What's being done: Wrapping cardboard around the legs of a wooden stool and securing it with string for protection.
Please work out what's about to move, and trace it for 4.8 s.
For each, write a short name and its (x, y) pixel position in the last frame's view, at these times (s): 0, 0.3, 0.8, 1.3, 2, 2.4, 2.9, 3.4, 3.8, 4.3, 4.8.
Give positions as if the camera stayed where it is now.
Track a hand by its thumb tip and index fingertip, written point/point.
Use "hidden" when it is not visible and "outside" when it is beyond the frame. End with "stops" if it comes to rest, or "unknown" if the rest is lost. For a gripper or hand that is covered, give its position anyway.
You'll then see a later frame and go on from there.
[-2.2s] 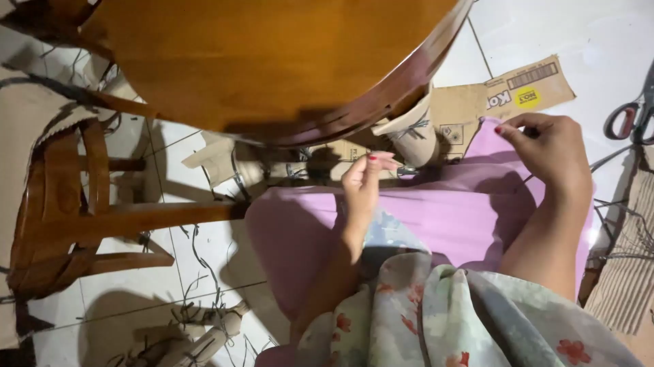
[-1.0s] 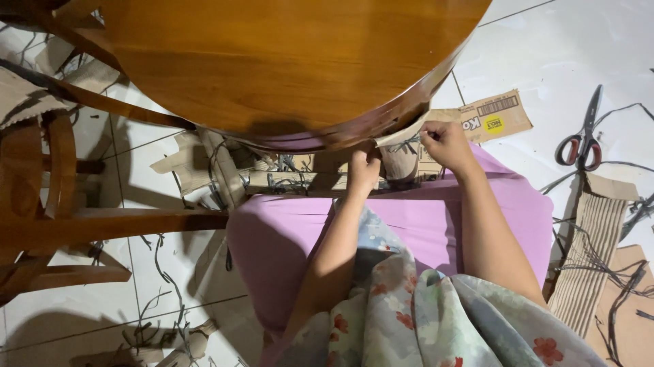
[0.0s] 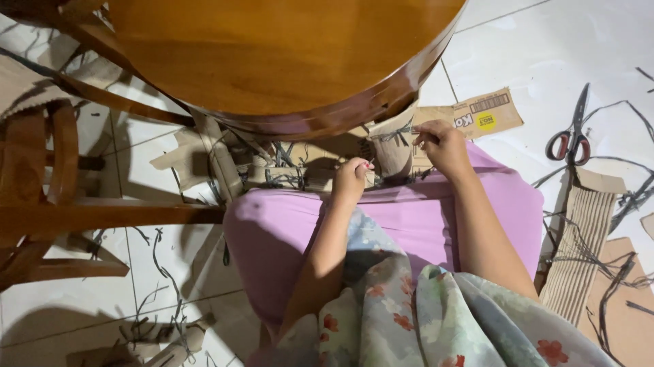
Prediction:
black plastic string: (411, 141) (411, 159) (399, 168) (398, 166) (389, 167) (388, 162) (392, 161) (394, 168) (399, 160) (409, 156) (407, 164)
left hand: (366, 164)/(369, 163) (365, 176)/(368, 178) (392, 169)/(396, 171) (392, 165)/(402, 159) (391, 168)/(395, 163) (392, 163)/(392, 157) (389, 158)/(377, 148) (378, 161)/(381, 159) (367, 157)/(367, 161) (400, 163)/(398, 161) (402, 160)/(403, 158)
right hand: (427, 138)/(415, 131) (420, 156)/(412, 151) (402, 179)/(397, 168) (401, 178)/(397, 175) (400, 167)/(394, 160) (402, 165)/(399, 165) (398, 168)/(396, 169) (402, 171)/(399, 167) (414, 157)/(414, 155) (416, 155)/(416, 152) (413, 166)/(415, 163)

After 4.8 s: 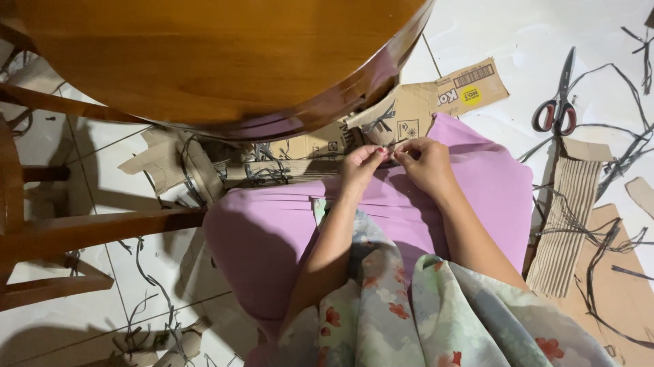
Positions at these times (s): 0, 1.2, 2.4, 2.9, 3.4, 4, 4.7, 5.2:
right hand: (397, 154)/(398, 150) (389, 161)/(390, 154) (386, 149)/(390, 146) (390, 152)/(387, 147) (392, 146)/(389, 147) (385, 145)/(384, 145) (392, 147)/(386, 147) (396, 152)/(399, 147)

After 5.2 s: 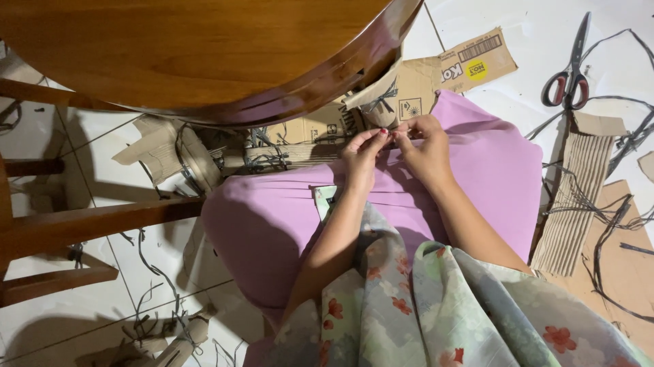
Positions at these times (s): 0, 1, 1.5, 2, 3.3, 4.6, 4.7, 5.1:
round wooden stool with cardboard-wrapped legs: (217, 49) (217, 49) (217, 49) (217, 49) (217, 49) (217, 49) (217, 49) (245, 29)
black plastic string: (390, 134) (390, 131) (385, 134) (388, 129) (330, 124) stops
black plastic string: hidden hidden hidden hidden (347, 183) (369, 149) (373, 140) (354, 135)
left hand: (390, 129)/(384, 128) (387, 132)/(384, 128) (384, 134)/(384, 131) (375, 132)/(377, 131) (365, 202)/(359, 212) (339, 175)/(345, 166) (323, 152)/(310, 139) (313, 131)/(243, 122)
right hand: (397, 134)/(401, 129) (394, 125)/(396, 129) (391, 136)/(397, 128) (400, 118)/(405, 121) (353, 182)/(348, 170) (389, 130)/(394, 125) (391, 127)/(413, 108) (369, 128)/(382, 105)

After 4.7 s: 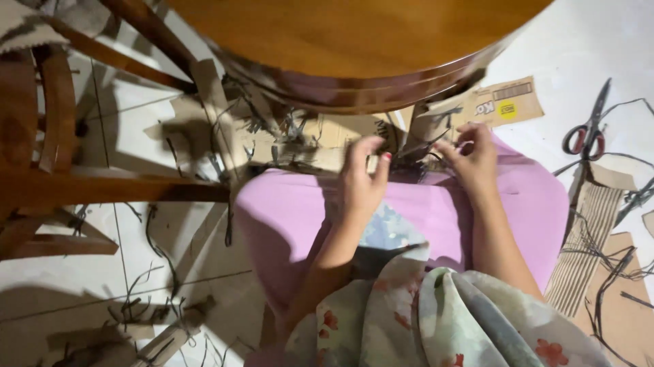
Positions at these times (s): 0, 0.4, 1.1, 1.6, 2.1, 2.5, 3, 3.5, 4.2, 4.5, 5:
round wooden stool with cardboard-wrapped legs: (353, 41) (354, 24) (341, 0) outside outside (340, 11) stops
black plastic string: (417, 153) (400, 145) (393, 135) (372, 122) (417, 124) (428, 110) (424, 93) (422, 98) (406, 113) (404, 121) (402, 137)
left hand: (387, 151)/(379, 136) (382, 130)/(320, 109) (333, 87)/(253, 73) (299, 55)/(233, 39) (313, 60)/(236, 42) (388, 132)/(368, 119) (393, 139)/(379, 131) (383, 155)/(376, 140) (371, 129)/(373, 134) (365, 144)/(370, 147) (372, 169)/(377, 175)
right hand: (438, 143)/(461, 129) (416, 141)/(433, 122) (404, 131)/(424, 104) (386, 120)/(404, 96) (405, 130)/(420, 113) (461, 118)/(455, 112) (455, 106)/(453, 100) (443, 110)/(442, 102) (410, 115)/(405, 108) (409, 125)/(405, 119) (408, 139)/(405, 133)

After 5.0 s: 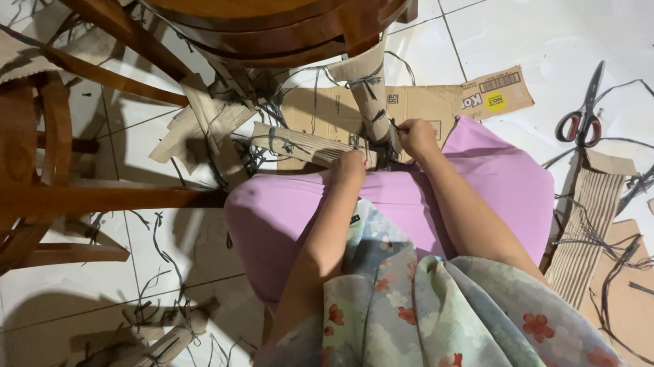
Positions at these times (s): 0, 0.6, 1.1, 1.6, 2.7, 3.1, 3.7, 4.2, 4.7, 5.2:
black plastic string: (390, 133) (392, 144) (393, 137) (375, 134) (385, 147) (384, 146) (372, 147) (376, 136) (388, 129) (392, 136)
left hand: (359, 166)/(365, 171) (385, 139)/(392, 137) (384, 144)/(393, 139) (376, 137)/(374, 139) (380, 138)/(382, 143) (376, 137)/(380, 135) (351, 144)/(358, 141) (334, 134)/(340, 140) (379, 137)/(382, 139) (389, 132)/(387, 133)
right hand: (399, 134)/(396, 129) (402, 167)/(397, 161) (403, 128)/(401, 129) (386, 140)/(382, 139) (392, 150)/(384, 146) (393, 146)/(386, 144) (381, 147)/(379, 143) (399, 127)/(398, 127) (401, 124)/(401, 124) (394, 140)/(394, 138)

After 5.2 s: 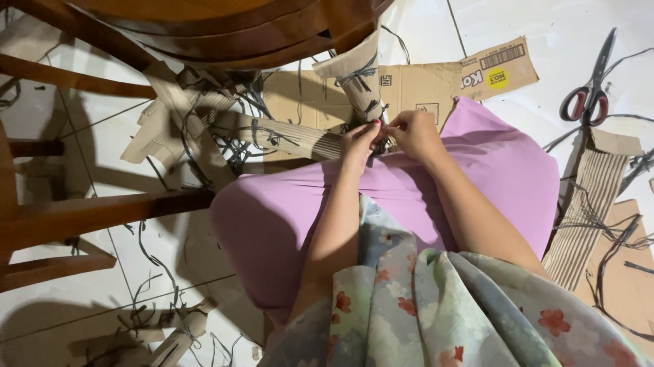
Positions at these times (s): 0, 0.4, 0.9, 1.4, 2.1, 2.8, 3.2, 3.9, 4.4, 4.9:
black plastic string: (384, 126) (384, 121) (381, 122) (378, 132) (376, 130) (376, 137) (376, 134) (374, 127) stops
right hand: (387, 131)/(387, 130) (391, 125)/(388, 127) (384, 120)/(384, 112) (383, 135)/(380, 134) (377, 131)/(377, 128) (378, 144)/(379, 137) (373, 145)/(377, 134) (376, 132)/(376, 125) stops

